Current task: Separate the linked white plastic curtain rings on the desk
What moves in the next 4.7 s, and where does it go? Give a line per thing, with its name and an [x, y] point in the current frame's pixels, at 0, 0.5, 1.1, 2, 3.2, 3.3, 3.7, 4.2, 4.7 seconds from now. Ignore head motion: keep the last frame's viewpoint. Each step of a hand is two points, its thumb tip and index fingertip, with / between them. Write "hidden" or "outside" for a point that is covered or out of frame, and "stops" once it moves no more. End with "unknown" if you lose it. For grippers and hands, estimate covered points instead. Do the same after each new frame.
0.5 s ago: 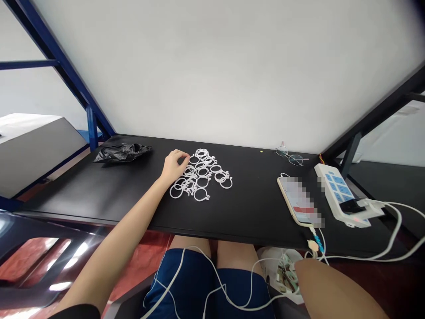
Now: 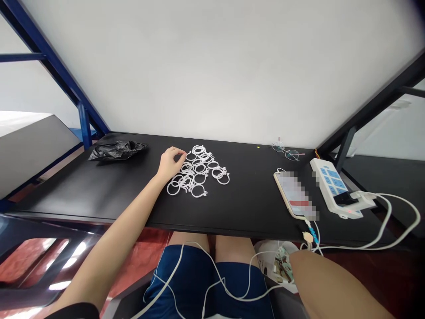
left hand: [185, 154]/[186, 156] [185, 155]/[186, 157] [188, 158]/[185, 162] [191, 159]/[178, 167] stops

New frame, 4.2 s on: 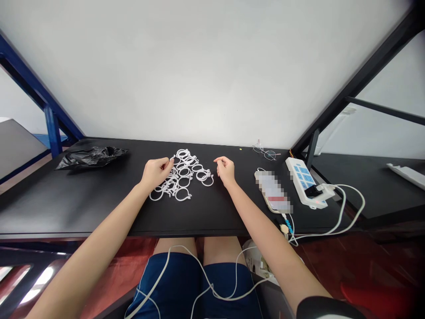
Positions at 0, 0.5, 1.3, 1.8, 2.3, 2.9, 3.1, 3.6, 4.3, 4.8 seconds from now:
pile of white curtain rings: [181, 174] [181, 174] [181, 174] [181, 174] [181, 174] [181, 174] [181, 174] [182, 170] [185, 168] [184, 165]
left hand: [173, 162]/[161, 171] [173, 162]/[161, 171] [173, 162]/[161, 171] [173, 162]/[161, 171] [172, 162]/[161, 171] [177, 163]/[175, 156] [171, 170]/[172, 153] [171, 177]/[173, 156] [180, 171]/[177, 160] [178, 164]/[178, 164]
right hand: [218, 162]/[215, 163] [218, 162]/[215, 163] [218, 161]/[215, 163] [218, 162]/[215, 163] [218, 162]/[215, 163] [218, 162]/[215, 162] [218, 162]/[215, 162] [218, 162]/[215, 162] [217, 162]/[213, 163] [183, 193]/[188, 192]

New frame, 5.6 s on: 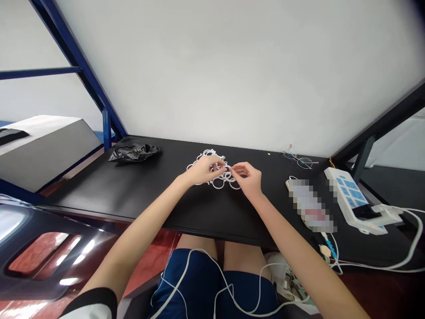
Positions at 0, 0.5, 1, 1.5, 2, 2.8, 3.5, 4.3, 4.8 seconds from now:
white curtain ring: [218, 183] [218, 183] [219, 182] [224, 173] [226, 169] hidden hidden hidden hidden
small bunch of white curtain rings: hidden hidden hidden hidden hidden [227, 168] [227, 170] [219, 162] [219, 162]
left hand: [224, 168]/[225, 165] [219, 160]/[217, 161] [218, 159]/[217, 166] [218, 157]/[217, 167] [223, 163]/[223, 172] [229, 178]/[231, 179] [230, 183]/[230, 185] [222, 165]/[224, 166] [222, 165]/[224, 165]
right hand: [230, 170]/[233, 170] [229, 173]/[228, 172] [229, 183]/[222, 184] [231, 176]/[227, 181] [234, 171]/[228, 178] [237, 167]/[233, 165] [223, 177]/[221, 166] [235, 176]/[238, 177] [234, 175]/[235, 173]

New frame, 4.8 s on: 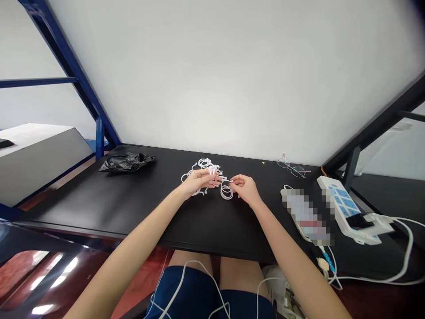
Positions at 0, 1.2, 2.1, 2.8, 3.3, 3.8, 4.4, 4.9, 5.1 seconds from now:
small bunch of white curtain rings: [214, 172] [218, 179] [217, 182] [212, 171] [213, 172] [211, 173] [212, 171] [214, 174] [214, 174]
white curtain ring: [226, 188] [229, 175] [221, 188] hidden hidden hidden hidden hidden hidden
white curtain ring: hidden hidden hidden [228, 195] [218, 189] [218, 199] [226, 197] stops
white curtain ring: hidden hidden hidden hidden hidden hidden [225, 183] [224, 178] [236, 173]
left hand: [216, 175]/[219, 175] [221, 180]/[224, 182] [220, 180]/[220, 182] [219, 175]/[217, 176] [220, 177]/[218, 180] [217, 175]/[217, 176] [216, 171]/[218, 173] [219, 175]/[222, 178] [219, 176]/[222, 179]
right hand: [229, 185]/[230, 182] [231, 173]/[233, 175] [220, 189]/[221, 186] [225, 178]/[225, 180] [220, 185]/[218, 188] [217, 194]/[219, 202] [228, 179]/[229, 178] [229, 179]/[231, 177] [233, 174]/[235, 176]

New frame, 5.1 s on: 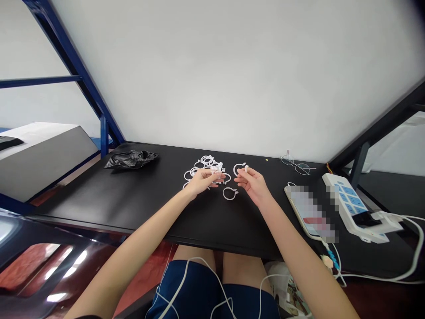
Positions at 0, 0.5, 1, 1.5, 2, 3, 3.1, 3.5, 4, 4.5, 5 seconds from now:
small bunch of white curtain rings: [217, 171] [219, 176] [221, 176] [221, 178] [221, 178] [227, 183] [226, 183] [225, 185] [223, 186] stops
white curtain ring: [239, 170] [224, 177] hidden hidden hidden hidden hidden hidden hidden hidden hidden
left hand: [222, 172]/[225, 176] [226, 183]/[226, 181] [226, 184]/[226, 183] [226, 184]/[229, 186] [226, 182]/[228, 187] [228, 192]/[230, 193] [228, 193]/[230, 193] [228, 195]/[230, 194] [229, 199]/[231, 199] [229, 201]/[232, 203] [228, 197]/[234, 202]
right hand: [236, 170]/[238, 173] [226, 176]/[226, 180] [225, 180]/[224, 172] [223, 183]/[222, 177] [224, 184]/[222, 179] [219, 185]/[216, 176] [220, 186]/[216, 178] [220, 185]/[214, 180] [217, 188]/[213, 180] stops

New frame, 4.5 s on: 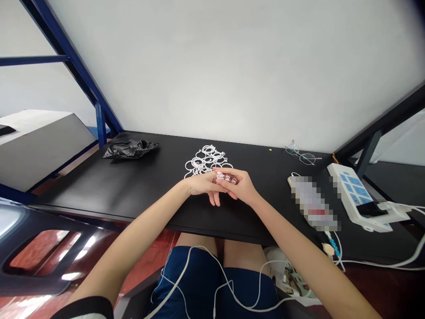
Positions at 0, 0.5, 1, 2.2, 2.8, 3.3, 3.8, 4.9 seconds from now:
small bunch of white curtain rings: [226, 178] [223, 178] [220, 166] [217, 165] [225, 178] [225, 178] [228, 176] [228, 174]
white curtain ring: hidden hidden [231, 184] [235, 177] [237, 177] [235, 176] [239, 174] hidden
left hand: [233, 191]/[235, 193] [232, 187]/[237, 192] [229, 174]/[233, 176] [227, 166]/[229, 170] [228, 186]/[228, 188] [224, 184]/[226, 182] [223, 177]/[226, 178] [229, 171]/[229, 171]
right hand: [218, 181]/[214, 171] [220, 181]/[215, 170] [234, 181]/[236, 178] [237, 175]/[233, 172] [236, 173]/[235, 169] [238, 171]/[238, 167] [242, 164]/[238, 164] [229, 172]/[227, 168]

